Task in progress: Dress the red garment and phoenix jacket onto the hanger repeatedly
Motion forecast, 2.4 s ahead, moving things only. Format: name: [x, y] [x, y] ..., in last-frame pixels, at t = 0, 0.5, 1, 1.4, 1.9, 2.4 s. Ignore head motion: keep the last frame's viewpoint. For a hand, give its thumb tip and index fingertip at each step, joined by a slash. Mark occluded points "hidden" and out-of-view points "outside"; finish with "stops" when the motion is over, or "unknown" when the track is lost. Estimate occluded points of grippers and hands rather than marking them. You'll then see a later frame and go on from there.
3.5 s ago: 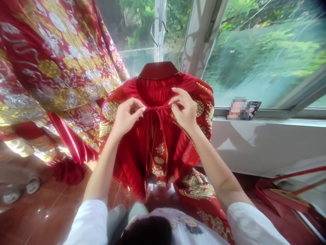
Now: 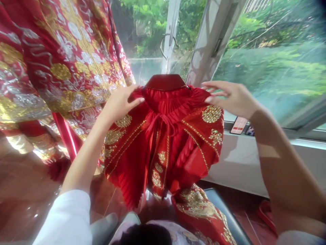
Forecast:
red pleated skirt with gold embroidery: [162, 143] [168, 139] [170, 137] [168, 140] [166, 140] [164, 142]
left hand: [140, 100]/[140, 91] [136, 84]/[124, 96] [135, 91]/[133, 96] [130, 87]/[123, 95] [119, 99]/[113, 107] [117, 94]/[112, 107]
right hand: [204, 96]/[201, 88] [199, 85]/[203, 95] [210, 99]/[208, 96] [211, 93]/[211, 104] [219, 101]/[212, 101] [221, 99]/[210, 107]

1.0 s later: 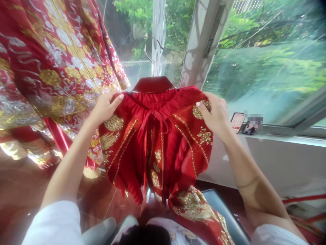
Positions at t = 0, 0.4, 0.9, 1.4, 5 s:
red pleated skirt with gold embroidery: [157, 140] [154, 144] [154, 143] [151, 145] [143, 151]
red jacket with gold phoenix embroidery: [198, 212] [198, 212] [198, 212] [198, 212] [97, 90]
left hand: [122, 95]/[122, 100] [118, 91]/[112, 99] [107, 103]/[103, 111] [105, 99]/[102, 111] [85, 115]/[83, 111]
right hand: [197, 100]/[197, 97] [198, 95]/[200, 105] [207, 102]/[201, 102] [208, 100]/[200, 108] [124, 60]/[117, 64]

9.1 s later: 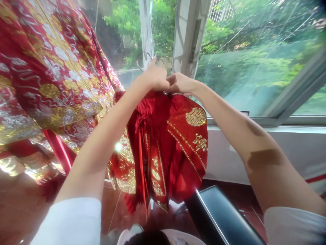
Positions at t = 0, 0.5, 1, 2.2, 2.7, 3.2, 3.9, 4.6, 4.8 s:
red jacket with gold phoenix embroidery: [125, 143] [123, 137] [122, 135] [144, 135] [154, 141] [153, 143] [153, 141] [154, 143] [153, 149]
left hand: [165, 89]/[166, 86] [162, 90]/[164, 87] [167, 91]/[165, 88] [181, 129]/[185, 119] [136, 89]/[132, 95] [125, 99]/[126, 100] [136, 119]/[117, 108] [142, 176]/[148, 179] [150, 169]/[154, 164]
right hand: [161, 93]/[161, 86] [162, 94]/[163, 89] [189, 89]/[194, 88] [189, 128]/[188, 126] [164, 92]/[168, 96] unknown

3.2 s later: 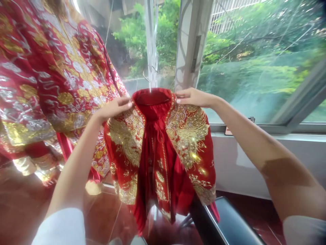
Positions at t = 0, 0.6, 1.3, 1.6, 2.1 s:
red jacket with gold phoenix embroidery: [157, 146] [157, 145] [158, 147] [157, 153] [159, 145]
left hand: [132, 105]/[133, 106] [141, 124]/[125, 113] [146, 179]/[152, 182] [154, 173]/[158, 168] [166, 171]/[170, 172]

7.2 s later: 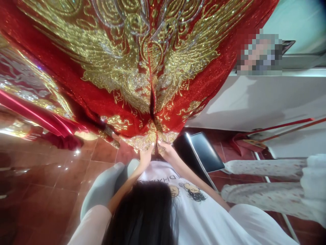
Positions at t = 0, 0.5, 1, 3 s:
red jacket with gold phoenix embroidery: [153, 85] [153, 83] [155, 88] [144, 63]

